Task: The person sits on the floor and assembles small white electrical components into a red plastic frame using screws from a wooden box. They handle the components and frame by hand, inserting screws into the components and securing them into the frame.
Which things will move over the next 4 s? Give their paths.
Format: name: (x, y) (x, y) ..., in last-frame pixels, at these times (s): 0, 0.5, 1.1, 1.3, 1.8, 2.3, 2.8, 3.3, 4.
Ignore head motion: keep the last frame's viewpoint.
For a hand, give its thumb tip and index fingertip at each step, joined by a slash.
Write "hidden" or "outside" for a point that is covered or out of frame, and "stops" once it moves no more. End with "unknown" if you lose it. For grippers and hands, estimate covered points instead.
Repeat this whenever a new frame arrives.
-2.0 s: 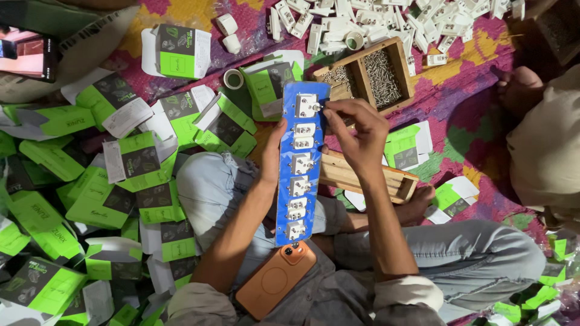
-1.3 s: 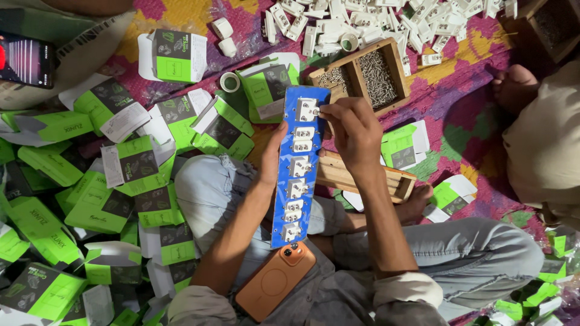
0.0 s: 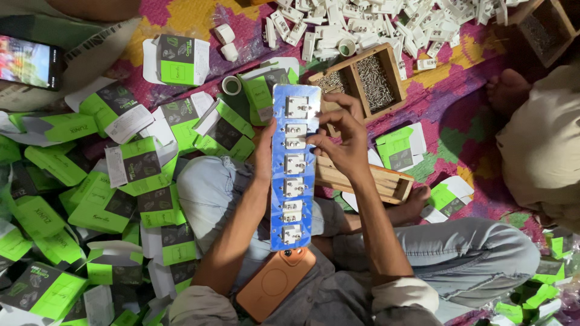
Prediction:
blue switchboard plate with white sockets: (295, 166) (294, 166) (313, 155) (316, 161) (310, 178) (319, 182) stops
left hand: (271, 119)/(308, 115) (271, 119)/(308, 116) (320, 130)/(296, 105) (328, 146)/(310, 121) (317, 156)/(299, 132) (324, 138)/(320, 138) (322, 139)/(321, 138) (327, 141)/(323, 138) (328, 140)/(323, 137)
right hand: (306, 136)/(316, 120) (308, 138)/(316, 111) (324, 155)/(323, 134) (326, 160)/(330, 141) (326, 182)/(339, 156) (375, 110)/(375, 100) (374, 92)/(373, 89) (382, 95)/(391, 95) (350, 149)/(347, 145)

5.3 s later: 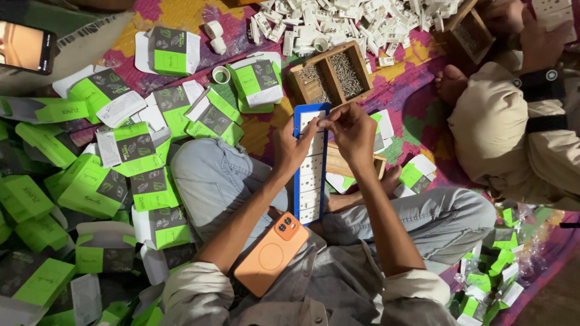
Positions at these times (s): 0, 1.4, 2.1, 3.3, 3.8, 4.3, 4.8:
blue switchboard plate with white sockets: (311, 165) (316, 167) (292, 153) (288, 151) (294, 154) (261, 94) (288, 86)
left hand: (316, 121)/(313, 120) (335, 160)/(327, 114) (291, 115)/(292, 98) (288, 109)/(309, 100) (284, 102)/(314, 101) (262, 108)/(296, 102) (271, 111)/(309, 120)
right hand: (326, 118)/(334, 118) (334, 126)/(332, 122) (314, 103)/(314, 97) (319, 98)/(317, 91) (336, 92)/(328, 94) (337, 127)/(335, 127) (313, 137)/(311, 143)

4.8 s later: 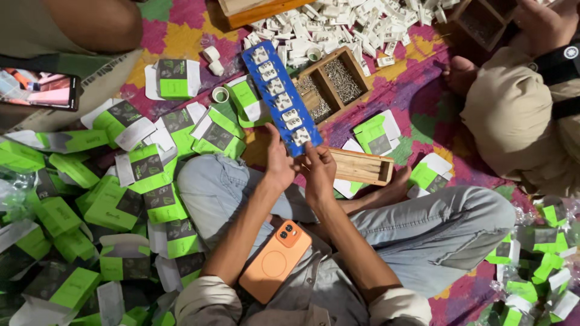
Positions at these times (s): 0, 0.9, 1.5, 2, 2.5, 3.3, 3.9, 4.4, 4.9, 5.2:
blue switchboard plate with white sockets: (281, 98) (269, 101) (269, 101) (269, 101) (268, 100) (268, 100) (268, 100) (268, 99) (271, 91) (306, 91)
left hand: (266, 123)/(306, 128) (260, 128)/(298, 132) (262, 128)/(296, 131) (262, 128)/(289, 126) (262, 129)/(290, 127) (261, 127)/(290, 128) (261, 128)/(288, 127) (260, 128)/(292, 128) (268, 126)/(296, 126) (259, 119)/(290, 118)
right hand: (311, 145)/(310, 150) (323, 106)/(324, 108) (316, 119)/(317, 117) (307, 142)/(304, 135) (301, 141)/(299, 135) (302, 145)/(302, 140) (299, 160)/(300, 143) (300, 160)/(303, 141) (291, 162)/(288, 133) (347, 120)/(340, 118)

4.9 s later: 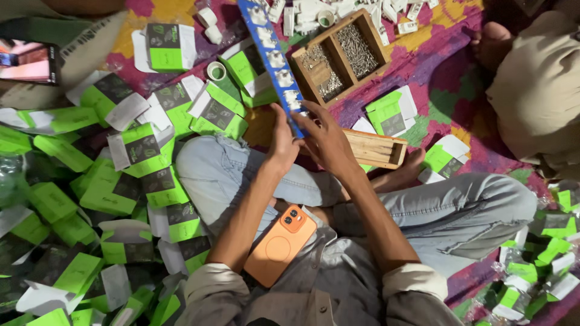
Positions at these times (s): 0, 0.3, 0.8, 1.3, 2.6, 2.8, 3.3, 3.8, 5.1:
blue switchboard plate with white sockets: (275, 63) (315, 63) (363, 135) (351, 144) (358, 134) (363, 136) (387, 38) outside hidden
long wooden switchboard box: (357, 148) (357, 148) (357, 148) (351, 149) (358, 140) (363, 142) (367, 50) outside hidden
red plastic frame: hidden hidden hidden hidden hidden outside outside outside (350, 117)
long wooden box with orange sides: hidden hidden hidden hidden outside outside outside outside (355, 124)
left hand: (273, 104)/(302, 103) (262, 97)/(296, 93) (291, 106)/(309, 100) (316, 117)/(301, 104) (301, 148)/(302, 110) (308, 148)/(312, 108) (295, 103)/(284, 94) (312, 101)/(306, 100) (251, 82)/(273, 74)
right hand: (297, 145)/(294, 114) (361, 99)/(352, 95) (425, 128)/(419, 127) (402, 142)/(416, 134) (399, 160)/(440, 119) (424, 134)/(423, 126) (424, 99)/(401, 97) outside (372, 141)/(358, 123)

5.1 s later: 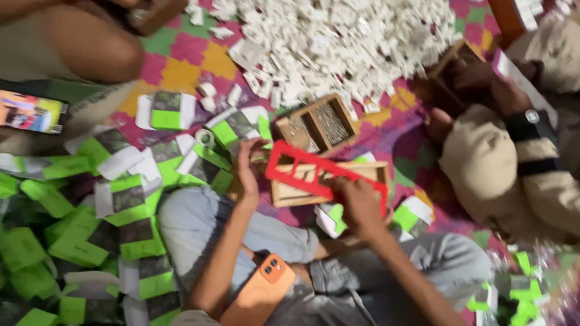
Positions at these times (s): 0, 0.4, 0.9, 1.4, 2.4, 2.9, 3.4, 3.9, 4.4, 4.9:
red plastic frame: (326, 177) (313, 196) (330, 180) (320, 191) (330, 176) (332, 158) (346, 166) (296, 129) (344, 181) (343, 190)
long wooden box with orange sides: (330, 184) (319, 192) stops
white socket module: hidden hidden hidden hidden hidden (309, 173) (301, 188) (255, 162) (295, 185) (303, 193)
left hand: (240, 143)/(260, 138) (278, 158)/(275, 154) (284, 164)/(294, 164) (286, 170)/(293, 172) (276, 159)/(285, 157) (277, 160)/(296, 161) (290, 176)/(306, 175) (254, 155)/(257, 141) (301, 181)/(307, 174) (286, 172)/(297, 178)
right hand: (345, 200)/(333, 183) (323, 221)/(321, 199) (352, 202)/(348, 186) (338, 207)/(336, 199) unknown

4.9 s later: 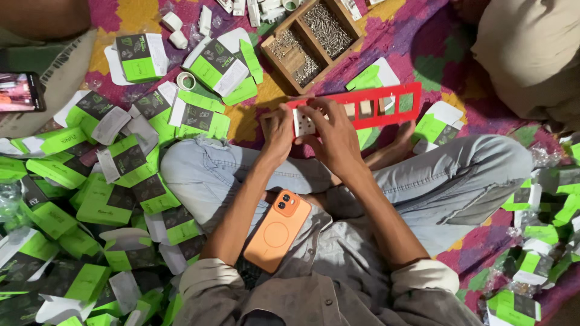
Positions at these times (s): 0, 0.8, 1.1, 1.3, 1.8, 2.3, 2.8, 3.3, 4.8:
red plastic frame: (352, 110) (349, 92) (350, 92) (355, 95) (327, 57) (271, 33) (306, 42) (289, 83) (285, 143)
long wooden box with orange sides: (322, 118) (322, 118) (322, 118) (322, 118) (325, 116) (366, 100) (316, 124) stops
white socket module: (304, 121) (312, 119) (306, 118) (304, 116) (268, 103) (225, 97) (254, 97) (367, 120) (345, 123)
left hand: (284, 102)/(298, 106) (276, 100)/(303, 95) (277, 100)/(300, 108) (276, 103)/(306, 102) (235, 96)/(265, 77) (188, 97)/(214, 71) (221, 96)/(247, 72) (254, 91)/(286, 84) (329, 160)/(326, 97)
right hand: (299, 140)/(300, 105) (320, 135)/(315, 135) (315, 132)/(312, 132) (311, 128)/(311, 140) (331, 118)/(331, 126) (378, 93)/(375, 83) (307, 104)/(310, 80) (354, 95)/(345, 74) (355, 120)/(352, 119)

